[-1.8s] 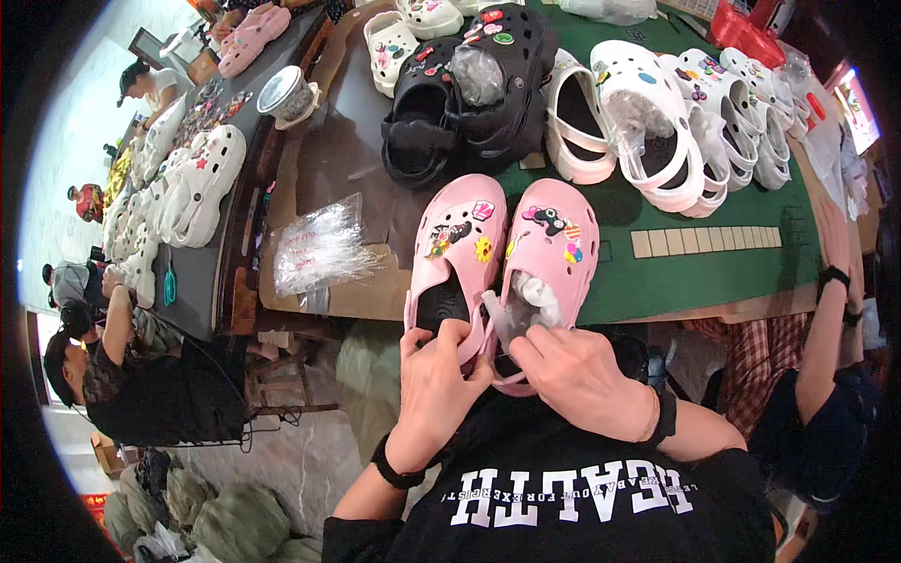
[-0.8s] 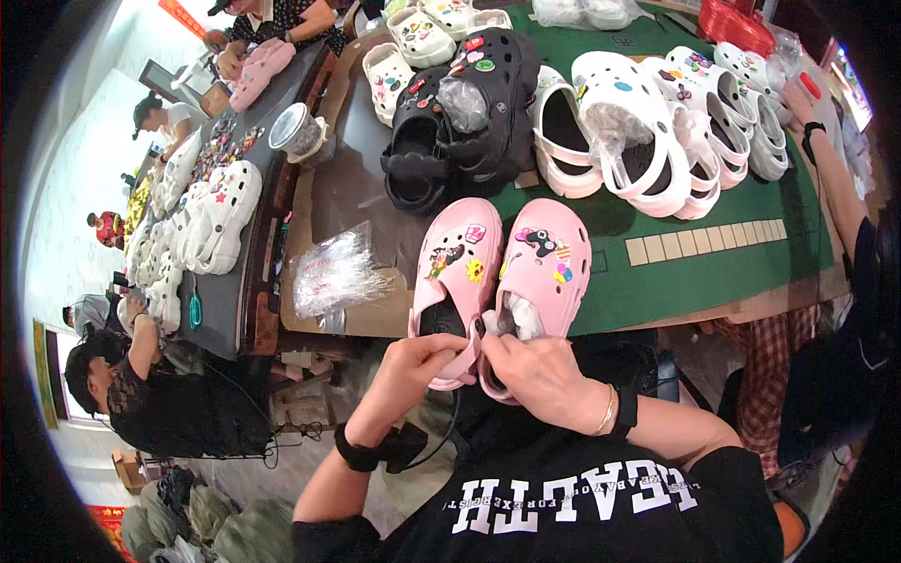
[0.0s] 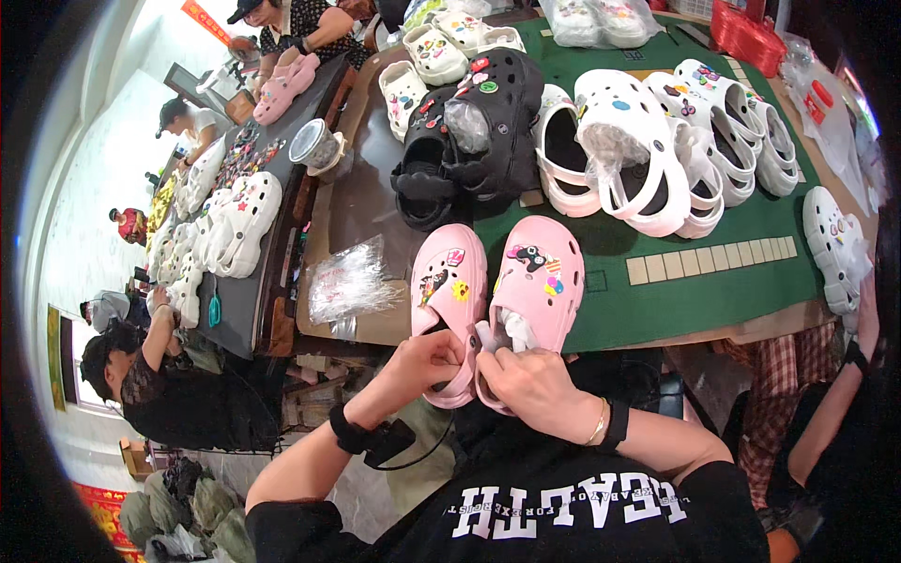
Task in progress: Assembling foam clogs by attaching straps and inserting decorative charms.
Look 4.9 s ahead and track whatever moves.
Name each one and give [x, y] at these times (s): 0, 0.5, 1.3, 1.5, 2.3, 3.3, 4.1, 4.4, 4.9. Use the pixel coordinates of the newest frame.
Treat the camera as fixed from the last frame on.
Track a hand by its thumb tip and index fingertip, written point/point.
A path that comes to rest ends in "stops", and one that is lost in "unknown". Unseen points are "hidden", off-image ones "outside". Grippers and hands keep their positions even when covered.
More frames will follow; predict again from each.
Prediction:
right hand: [496, 375]/[494, 363] [497, 376]/[498, 369] [480, 382]/[477, 375] [488, 388]/[481, 377] [488, 372]/[487, 362] stops

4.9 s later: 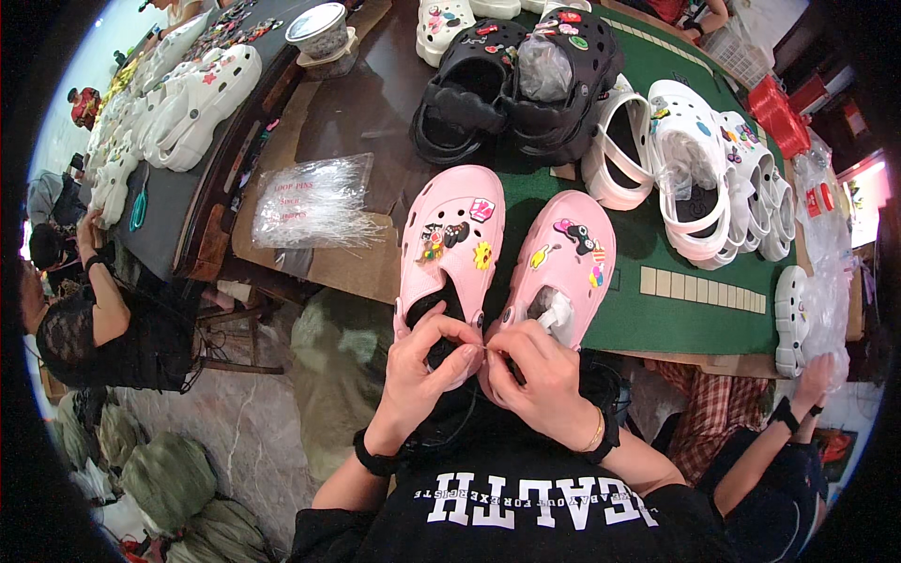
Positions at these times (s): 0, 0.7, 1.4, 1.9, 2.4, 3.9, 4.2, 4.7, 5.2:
pink clog with flower charm: [449, 269] [449, 269] [449, 267] [448, 267] [449, 267] [447, 262] [441, 268] [439, 266] [506, 313]
pink clog with game controller charm: [556, 287] [557, 286] [560, 274] [559, 274] [560, 274] [563, 273] [564, 276] [560, 275] [601, 267]
thin clear plastic loop pin: [484, 348] [485, 348] [492, 330] [492, 330] [491, 331] [495, 324] hidden hidden hidden
left hand: [472, 349]/[470, 342] [471, 345]/[469, 339] [480, 330]/[481, 324] [478, 332]/[480, 323] [482, 331]/[481, 324] [485, 330]/[480, 321] [471, 336]/[465, 331] [398, 300]/[395, 273] [469, 354]/[468, 319]
right hand: [493, 357]/[498, 346] [496, 358]/[501, 347] [501, 337]/[503, 326] [500, 338]/[502, 327] [500, 339]/[504, 329] [502, 335]/[507, 328] [486, 343]/[492, 332] [481, 343]/[462, 311] [557, 348]/[563, 320]

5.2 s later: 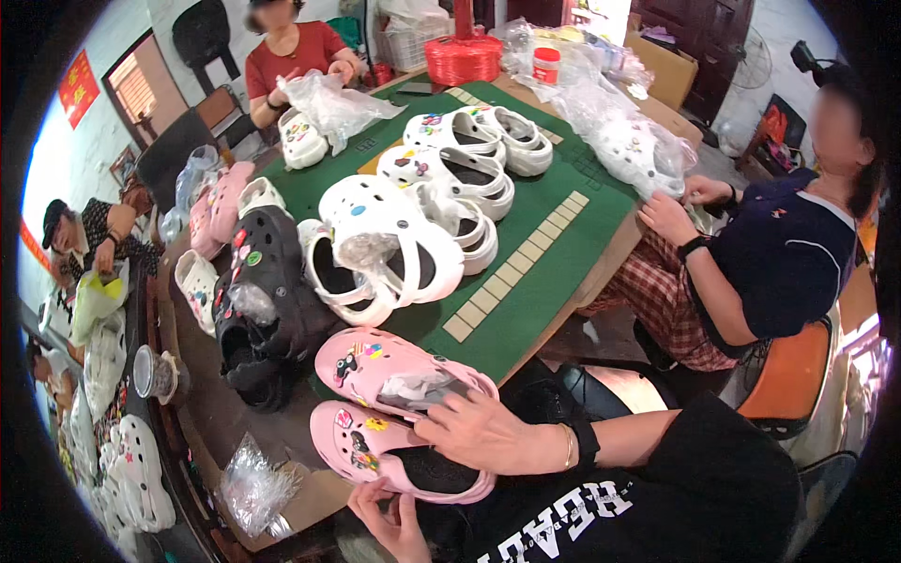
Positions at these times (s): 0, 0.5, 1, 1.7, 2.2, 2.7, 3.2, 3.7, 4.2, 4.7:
pink clog with flower charm: [394, 452] [498, 410] [613, 241] [545, 232] stops
pink clog with game controller charm: [400, 374] [485, 330] [622, 187] [583, 194] stops
white clog with rainbow charm: hidden hidden hidden [202, 485] [207, 469] [219, 498] [337, 443] [344, 450] [339, 449] [332, 437]
white clog with teal and yellow charms: hidden hidden hidden [237, 463] [252, 454] [267, 475] [414, 417] [433, 417] [404, 408] [383, 414]
crumpled clear plastic stuffing: hidden hidden hidden [232, 499] [246, 489] [284, 541] [417, 463] [444, 468] [415, 457] [382, 447]
left hand: [405, 493]/[379, 478] [457, 481]/[462, 469] [440, 471]/[446, 462] [284, 516]/[283, 510] [238, 480]/[218, 483] [246, 539]/[239, 545] [388, 476]/[369, 478] [488, 514]/[472, 489] [465, 500]/[423, 482] [395, 488]/[361, 488]
right hand: [437, 443]/[418, 427] [530, 375]/[509, 371] [645, 232]/[635, 213] [482, 369]/[461, 364] [450, 406]/[431, 399] [447, 408]/[428, 399] [456, 394]/[437, 361] [495, 491]/[461, 476] [422, 434]/[386, 433] [390, 413]/[368, 421]

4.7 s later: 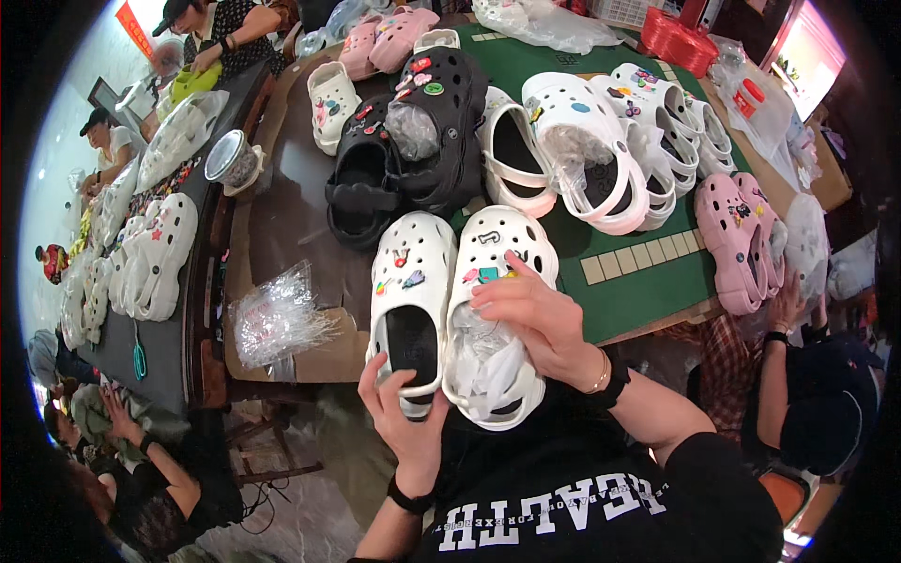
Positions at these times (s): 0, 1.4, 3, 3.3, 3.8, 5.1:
white clog with rainbow charm: [411, 307] [424, 280] [426, 291] stops
white clog with teal and yellow charms: [498, 312] [507, 271] [514, 282] stops
crumpled clear plastic stuffing: [486, 346] [506, 280] stops
thin clear plastic loop pin: hidden hidden hidden hidden [340, 311] [334, 277]
left hand: [441, 391]/[413, 375] [522, 379]/[523, 376] [347, 323]/[340, 311] [338, 335]/[318, 316] [328, 325]/[320, 320] [330, 318]/[325, 315]
right hand: [506, 315]/[485, 312] [513, 286]/[506, 269] [544, 324]/[530, 301] [409, 294]/[409, 285] [359, 304]/[362, 293] [364, 267]/[361, 263]

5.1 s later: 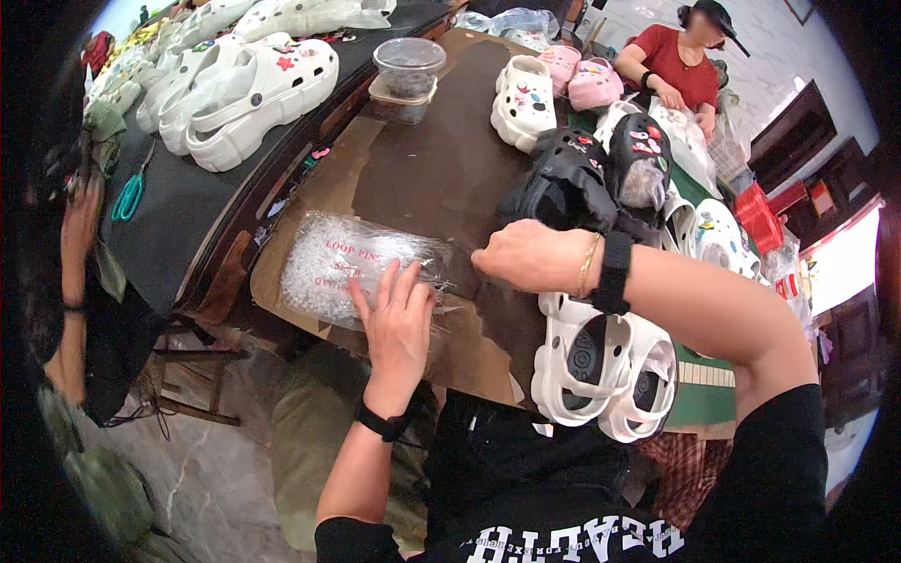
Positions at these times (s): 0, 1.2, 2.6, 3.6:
crumpled clear plastic stuffing: [656, 357] [656, 357] [637, 350] [625, 344]
thin clear plastic loop pin: [463, 263] [616, 456] [615, 381] hidden
left hand: [427, 302]/[425, 295] [600, 452]/[611, 447] [594, 387]/[577, 393] [603, 400]/[590, 398]
right hand: [508, 274]/[503, 268] [626, 468]/[629, 453] [645, 391]/[656, 381] [612, 399]/[603, 398]

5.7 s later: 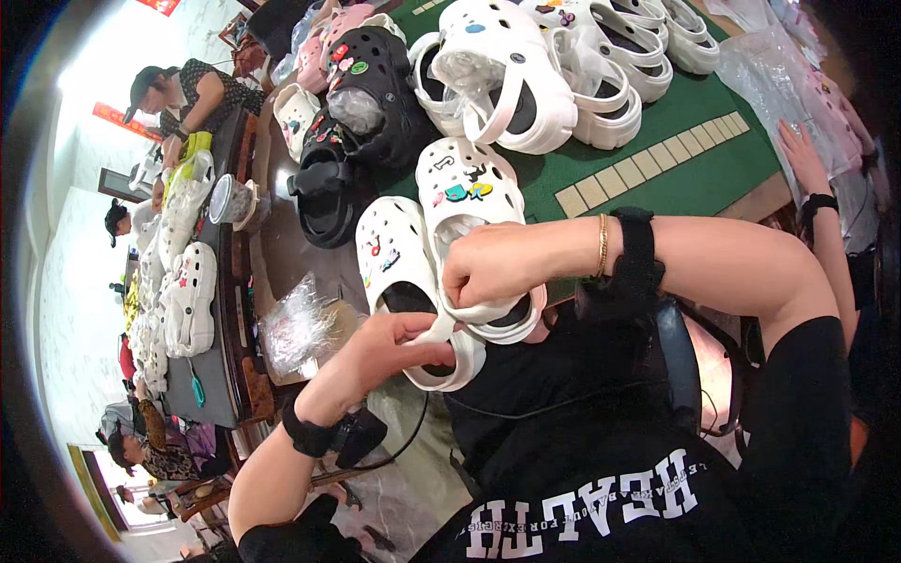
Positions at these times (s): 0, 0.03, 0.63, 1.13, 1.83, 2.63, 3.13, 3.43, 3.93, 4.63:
white clog with teal and yellow charms: [476, 225] [474, 226] [474, 226] [475, 226] [464, 233] [457, 234] [457, 236] [456, 233] [462, 230] [463, 229]
left hand: [447, 342]/[457, 345] [453, 349]/[459, 346] [456, 334]/[459, 337] [440, 337]/[430, 325] [429, 326]/[437, 325] [428, 313]/[423, 306] [443, 322]/[431, 313] [447, 320]/[440, 313] [435, 318]/[428, 310] [437, 320]/[435, 315]
right hand: [465, 303]/[463, 303] [464, 303]/[461, 303] [462, 307]/[456, 307] [473, 294]/[471, 287] [468, 310]/[468, 295] [449, 303]/[451, 293] [461, 311]/[455, 301] stops

